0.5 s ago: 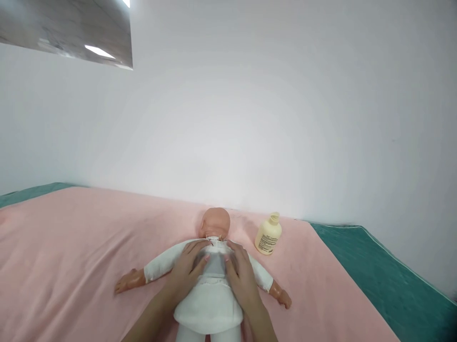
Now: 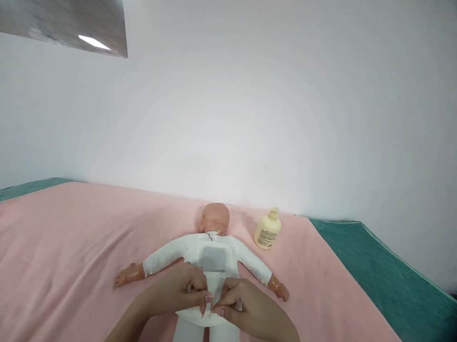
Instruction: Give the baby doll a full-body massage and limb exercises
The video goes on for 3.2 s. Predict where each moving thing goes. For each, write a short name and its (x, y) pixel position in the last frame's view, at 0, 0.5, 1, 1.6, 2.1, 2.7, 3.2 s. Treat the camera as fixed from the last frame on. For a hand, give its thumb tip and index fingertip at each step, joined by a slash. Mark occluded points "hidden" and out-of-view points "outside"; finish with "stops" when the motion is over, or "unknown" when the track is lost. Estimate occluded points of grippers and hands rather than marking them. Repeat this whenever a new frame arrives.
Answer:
left hand: (211, 295)/(202, 310) (213, 285)/(206, 306) (212, 275)/(196, 290) (211, 263)/(197, 278) (208, 252)/(206, 265) (214, 258)/(216, 252) (214, 258)/(216, 249)
right hand: (220, 307)/(211, 324) (218, 292)/(216, 309) (221, 281)/(215, 296) (223, 268)/(214, 277) (228, 251)/(220, 256) (221, 244)/(217, 254) (220, 247)/(212, 250)

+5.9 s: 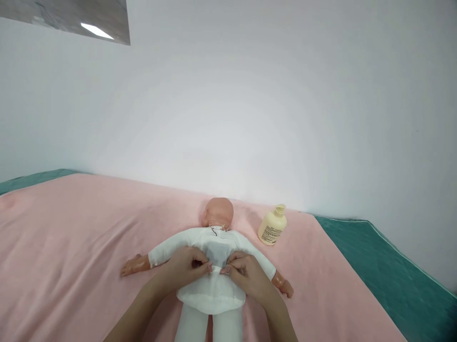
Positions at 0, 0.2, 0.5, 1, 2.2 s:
left hand: (210, 263)/(208, 275) (211, 258)/(204, 273) (212, 257)/(201, 271) (214, 253)/(219, 243) (217, 251)/(218, 235)
right hand: (228, 265)/(220, 275) (230, 261)/(221, 271) (228, 258)/(224, 272) (226, 248)/(220, 243) (223, 248)/(218, 238)

